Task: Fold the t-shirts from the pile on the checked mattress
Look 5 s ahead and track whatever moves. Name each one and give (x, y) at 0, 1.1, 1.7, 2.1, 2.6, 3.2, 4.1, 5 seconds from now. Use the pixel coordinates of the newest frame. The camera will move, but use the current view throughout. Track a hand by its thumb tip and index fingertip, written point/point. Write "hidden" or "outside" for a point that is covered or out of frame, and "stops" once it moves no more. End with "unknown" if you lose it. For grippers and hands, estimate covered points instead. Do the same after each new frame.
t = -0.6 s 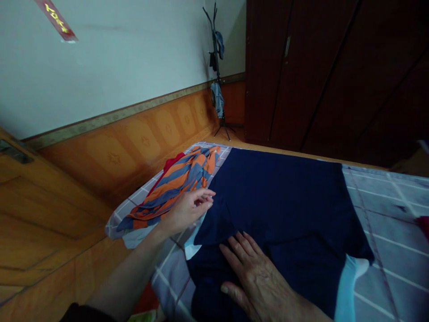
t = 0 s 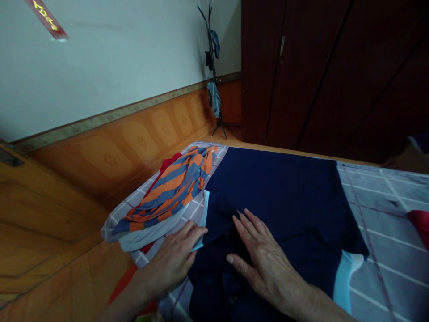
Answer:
navy blue t-shirt: (271, 224) (270, 227) (264, 232) (264, 232) (264, 232) (259, 234) (253, 233) (255, 245)
left hand: (191, 253)/(209, 235) (220, 251)/(226, 201) (229, 228)/(233, 201) (232, 244)/(242, 217) (206, 258)/(227, 242) (191, 269)/(208, 273) (197, 289)/(204, 297) (181, 284)/(212, 268)
right hand: (229, 256)/(233, 220) (235, 257)/(237, 226) (236, 257)/(237, 223) (239, 250)/(243, 217) (270, 274)/(263, 237) outside outside outside

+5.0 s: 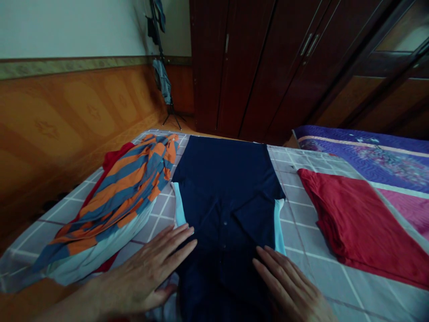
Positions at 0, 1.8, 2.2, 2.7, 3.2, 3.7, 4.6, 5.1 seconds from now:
navy blue t-shirt: (227, 215) (227, 191) stops
left hand: (167, 275)/(199, 245) (202, 164)/(202, 164) (204, 167)/(199, 160) (200, 176)/(196, 162) (193, 180)/(194, 160) (224, 177)/(231, 164) (222, 176)/(222, 161) (242, 174)/(243, 159)
right hand: (280, 290)/(253, 266) (259, 164)/(265, 171) (260, 169)/(259, 170) (267, 190)/(269, 172) (279, 208)/(276, 193) (233, 178)/(232, 162) (237, 178)/(238, 163) (238, 177)/(239, 162)

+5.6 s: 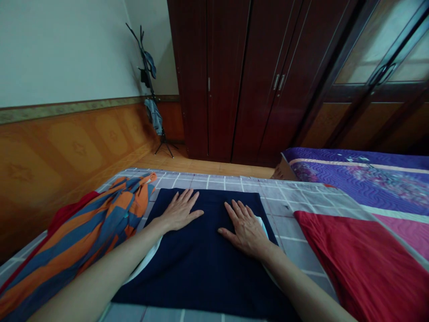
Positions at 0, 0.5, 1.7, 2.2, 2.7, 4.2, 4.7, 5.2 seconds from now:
navy blue t-shirt: (209, 252) (209, 252) (209, 252) (206, 241) (195, 244) hidden (152, 242) (156, 240)
left hand: (203, 211)/(199, 193) (177, 222)/(178, 203) (159, 270)/(163, 235) (218, 301)/(232, 260) (198, 309)/(216, 270) (146, 222)/(157, 217) (136, 207)/(150, 206) (143, 233)/(151, 200)
right hand: (219, 229)/(225, 203) (218, 229)/(226, 204) (241, 205)/(248, 188) (271, 252)/(278, 254) (229, 274)/(225, 246) unknown

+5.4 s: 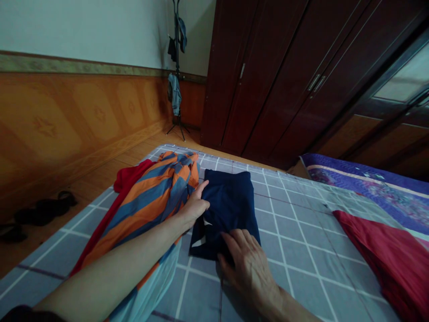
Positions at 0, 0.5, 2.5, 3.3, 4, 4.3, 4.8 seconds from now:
navy blue t-shirt: (226, 215) (226, 215) (247, 265) (240, 254) stops
left hand: (207, 208)/(209, 180) (205, 210)/(213, 184) (229, 221)/(239, 223) (221, 197)/(220, 198) (257, 239)/(257, 207) (255, 244)/(250, 206) (253, 245)/(246, 208)
right hand: (226, 254)/(221, 236) (244, 249)/(232, 252) (321, 310)/(306, 289) (245, 235)/(242, 213) (244, 239)/(242, 211) (247, 236)/(243, 209) (247, 231)/(247, 206)

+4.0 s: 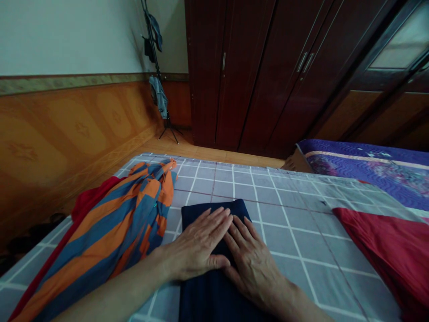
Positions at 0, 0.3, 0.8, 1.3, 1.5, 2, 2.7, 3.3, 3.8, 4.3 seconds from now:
left hand: (231, 267)/(234, 220) (230, 273)/(228, 219) (229, 272)/(225, 221) (225, 272)/(228, 223) (226, 272)/(228, 223) (225, 300)/(226, 221) outside outside/(226, 290) (222, 313)/(205, 252) outside/(209, 275)
right hand: (222, 262)/(219, 226) (226, 258)/(220, 223) (224, 252)/(225, 218) (222, 242)/(231, 208) (223, 247)/(231, 211) (226, 263)/(230, 217) (234, 241)/(230, 218) (232, 244)/(228, 219) (232, 245)/(229, 219) outside/(233, 265)

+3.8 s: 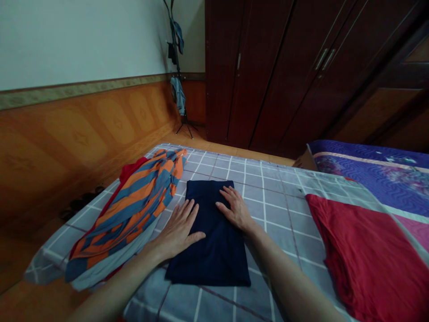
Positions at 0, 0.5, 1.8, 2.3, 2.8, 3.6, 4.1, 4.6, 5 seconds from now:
navy blue t-shirt: (211, 233) (211, 233) (211, 233) (211, 233) (211, 235) (205, 236) (213, 224) (305, 265) (413, 290)
left hand: (204, 235)/(199, 206) (198, 258)/(199, 214) (192, 246)/(196, 231) (168, 281)/(186, 267) (178, 262)/(185, 259) (213, 186)/(209, 184) (227, 196)/(222, 195) (317, 206)/(306, 197) (408, 212)/(389, 202)
right hand: (216, 204)/(219, 191) (211, 243)/(212, 207) (233, 295)/(227, 268) (241, 284)/(229, 265) (248, 274)/(244, 257) (240, 271)/(235, 250) (263, 282)/(247, 260) outside unknown

